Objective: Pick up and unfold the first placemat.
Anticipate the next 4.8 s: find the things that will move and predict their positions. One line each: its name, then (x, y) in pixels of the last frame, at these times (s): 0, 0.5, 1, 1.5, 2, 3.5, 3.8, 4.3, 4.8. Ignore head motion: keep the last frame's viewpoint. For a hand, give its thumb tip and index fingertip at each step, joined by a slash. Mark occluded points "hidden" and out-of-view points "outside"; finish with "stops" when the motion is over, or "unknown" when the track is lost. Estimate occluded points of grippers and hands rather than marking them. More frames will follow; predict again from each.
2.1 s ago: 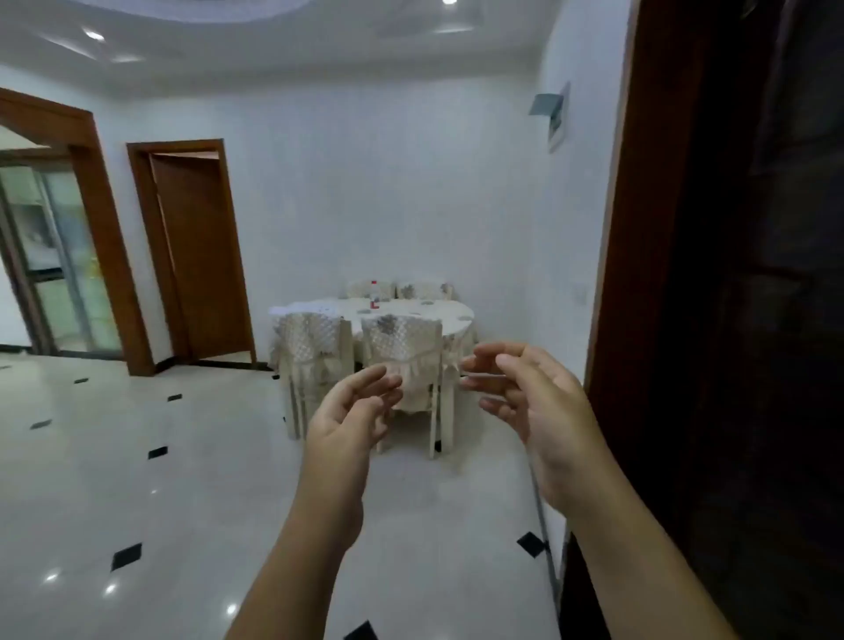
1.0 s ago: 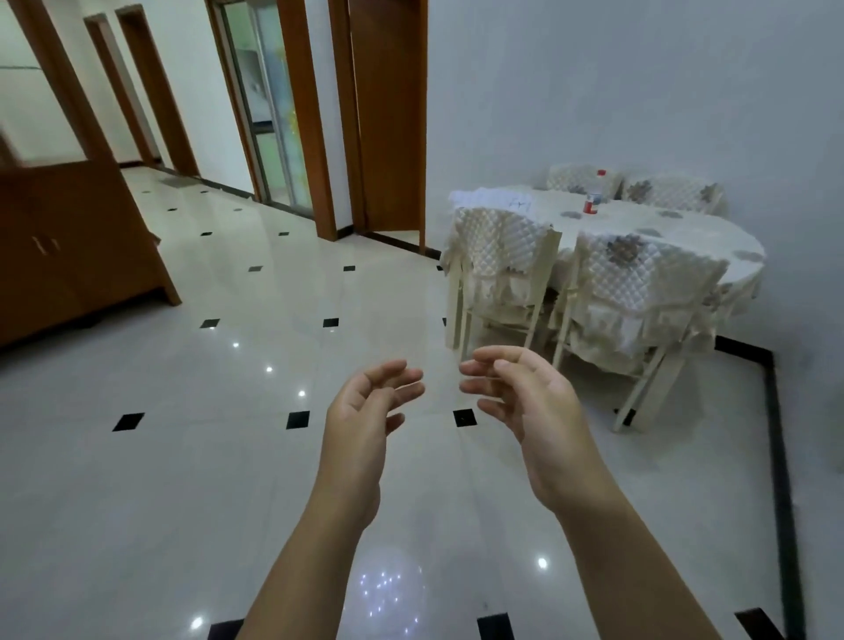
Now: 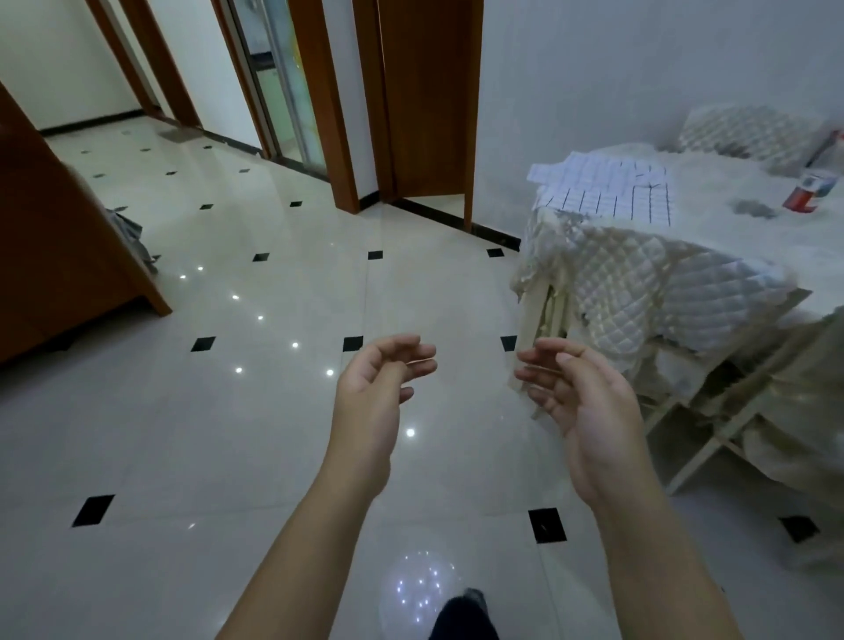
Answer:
white placemat with black grid: (593, 175) (593, 175) (593, 175) (593, 175) (593, 175) (593, 175) (589, 181) (594, 175) (586, 152)
left hand: (400, 360)/(424, 332) (425, 207)/(437, 191) (423, 126)/(431, 115) (482, 106)/(490, 102) (552, 99)/(559, 92) (568, 162)/(578, 171) (566, 167)/(576, 176) (562, 172)/(570, 178) (610, 120)/(614, 127)
right hand: (552, 350)/(533, 337) (496, 198)/(482, 186) (466, 116)/(455, 106) (518, 100)/(511, 91) (576, 100)/(572, 91) (572, 174)/(570, 185) (573, 172)/(568, 181) (574, 163)/(568, 164) (607, 121)/(623, 116)

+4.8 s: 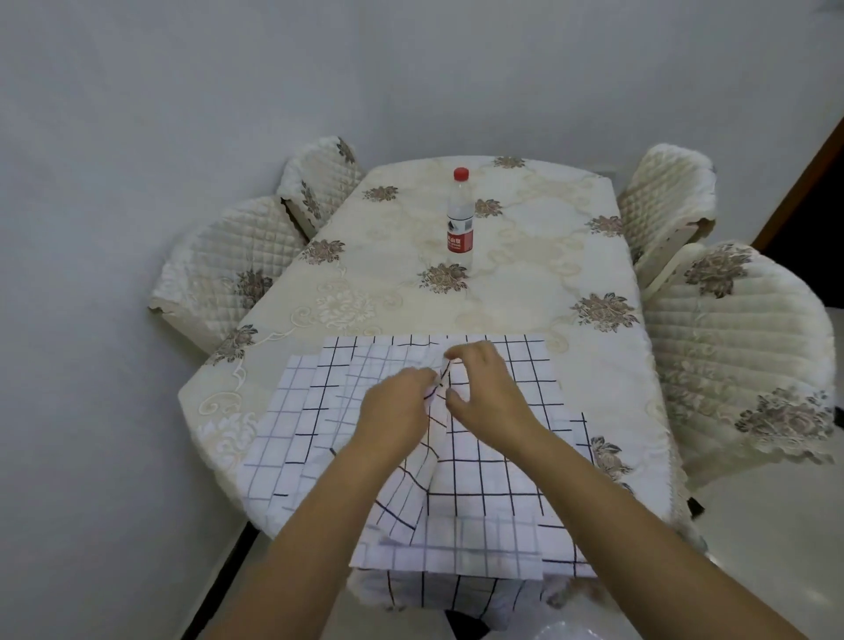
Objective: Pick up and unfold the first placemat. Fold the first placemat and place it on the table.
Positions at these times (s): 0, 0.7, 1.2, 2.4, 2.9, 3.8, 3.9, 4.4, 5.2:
white placemat with black grid: (415, 462) (391, 299) (457, 279) (473, 262) (494, 314) (501, 514) (496, 531) (497, 526) (495, 520)
left hand: (424, 389)/(433, 385) (366, 160)/(365, 161) (322, 115)/(317, 123) (322, 68)/(319, 116) (350, 254)/(360, 271) (374, 462)/(374, 487) (377, 466)/(379, 493) (391, 466)/(381, 480) (454, 539)/(464, 524)
right hand: (449, 391)/(445, 358) (504, 160)/(507, 173) (594, 108)/(601, 114) (657, 78)/(649, 87) (651, 244)/(652, 254) (621, 478)/(634, 493) (612, 477)/(624, 486) (602, 482)/(617, 486) (601, 484)/(613, 470)

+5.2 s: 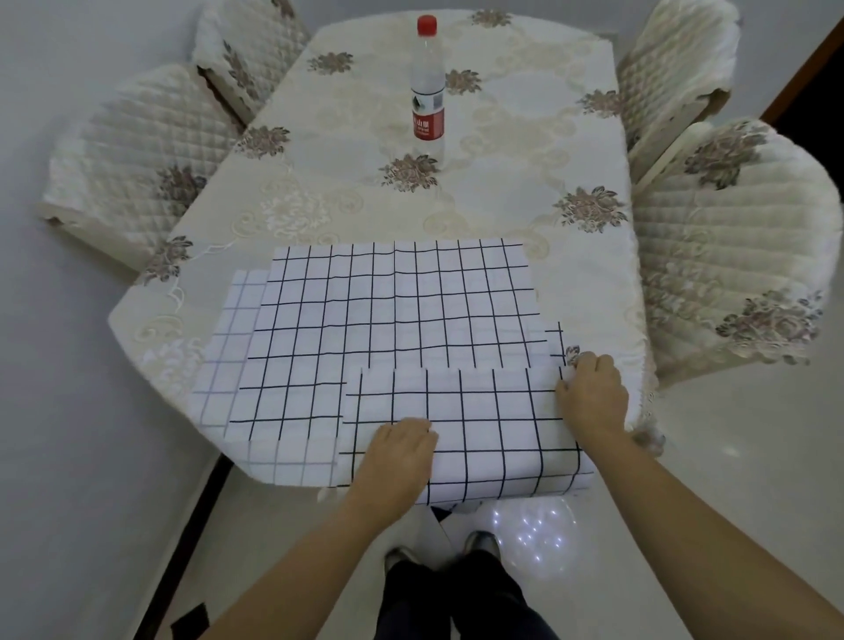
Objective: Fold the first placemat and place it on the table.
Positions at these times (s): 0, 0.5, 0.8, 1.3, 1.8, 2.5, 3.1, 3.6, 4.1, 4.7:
white placemat with black grid: (464, 433) (465, 434) (467, 435) (470, 435) (476, 425) (535, 377) outside outside outside outside
left hand: (421, 454)/(432, 439) (429, 464)/(438, 456) (431, 468)/(440, 453) (427, 495)/(438, 469) (525, 519)/(512, 477) (577, 295)/(620, 277) outside outside outside outside
right hand: (572, 392)/(585, 378) (477, 485)/(471, 496) (497, 490)/(487, 492) (506, 502)/(501, 501) (525, 467)/(526, 476) (645, 328)/(646, 301) outside outside outside outside

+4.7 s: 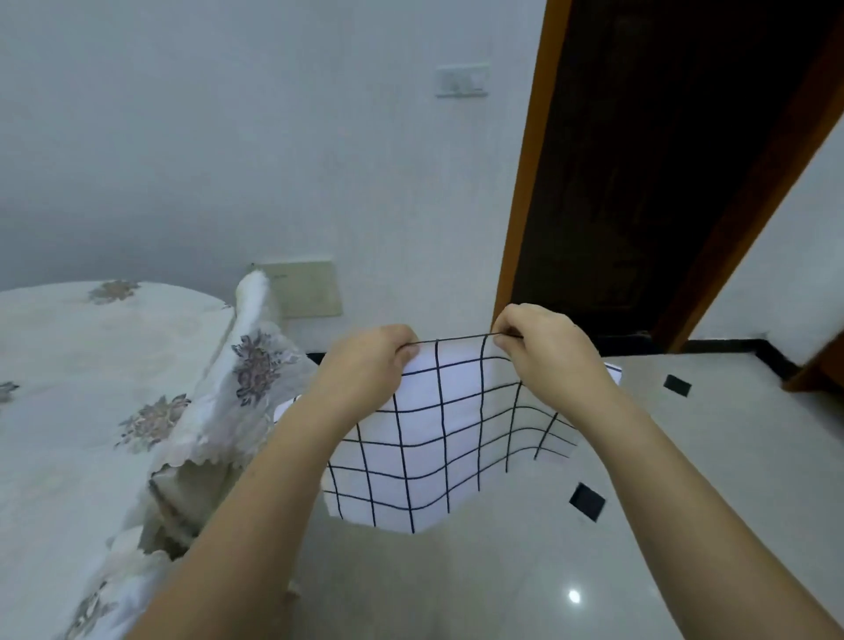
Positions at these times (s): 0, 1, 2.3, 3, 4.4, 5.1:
white placemat with black grid: (442, 429) (198, 335) (104, 388) (96, 384) stops
left hand: (409, 335)/(409, 345) (116, 319)/(115, 331) outside (40, 395)/(12, 410) (28, 429)/outside (31, 452)/outside
right hand: (496, 325)/(493, 330) (166, 271)/(168, 277) (90, 351)/(77, 357) (46, 392)/(30, 395) (85, 357)/(77, 358) (121, 340)/(113, 339)

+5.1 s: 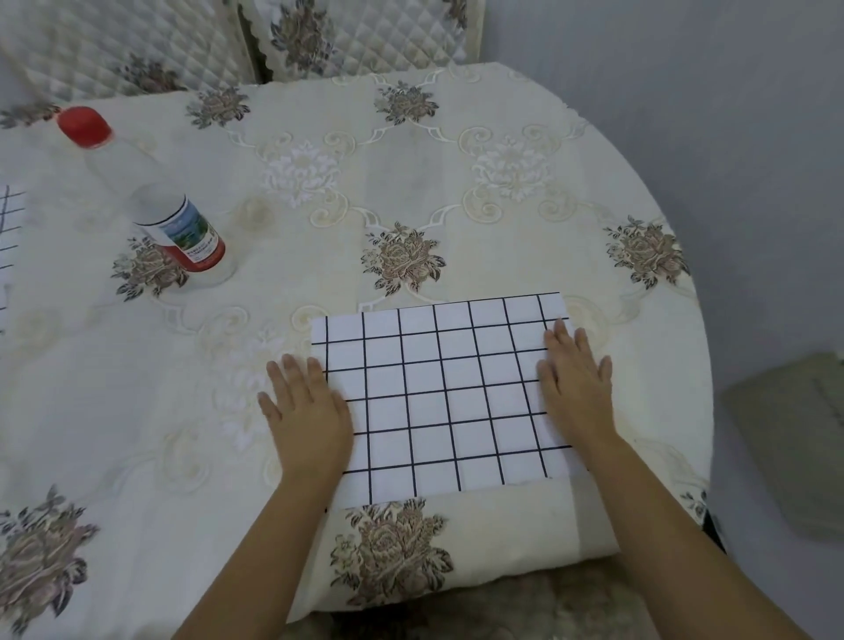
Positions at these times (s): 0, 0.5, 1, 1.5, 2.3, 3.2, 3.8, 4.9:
left hand: (334, 391)/(311, 367) (394, 403)/(379, 363) (396, 426)/(397, 389) (355, 443)/(339, 396) (365, 350)/(351, 314) (339, 339)/(320, 305) (414, 394)/(401, 358) (330, 445)/(311, 402)
right hand: (544, 356)/(547, 330) (516, 387)/(519, 351) (506, 398)/(501, 381) (555, 414)/(567, 377) (522, 346)/(527, 309) (535, 322)/(543, 286) (468, 378)/(470, 345) (566, 419)/(572, 385)

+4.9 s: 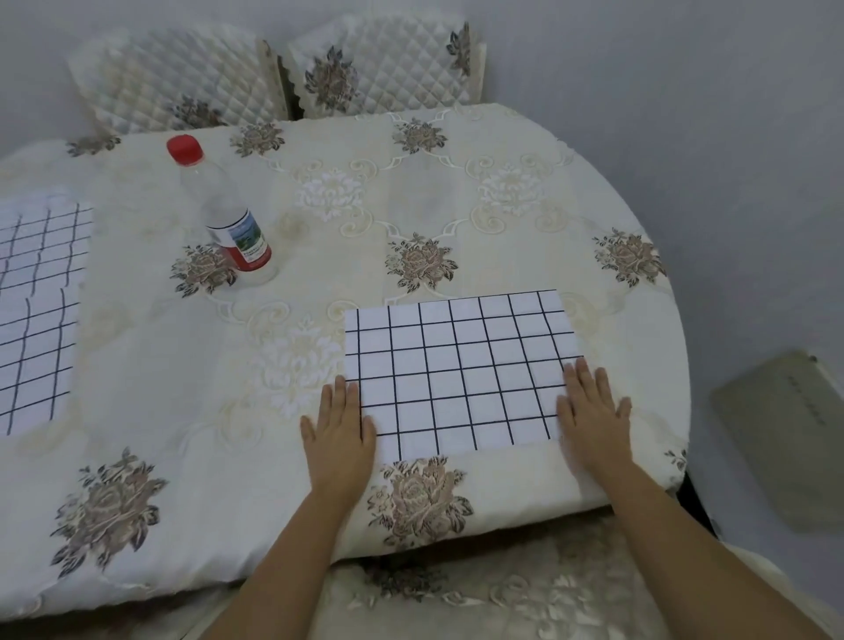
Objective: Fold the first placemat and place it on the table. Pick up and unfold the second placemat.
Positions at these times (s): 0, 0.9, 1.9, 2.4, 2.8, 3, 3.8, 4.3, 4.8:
left hand: (365, 411)/(348, 378) outside unknown
right hand: (565, 389)/(569, 365) outside unknown

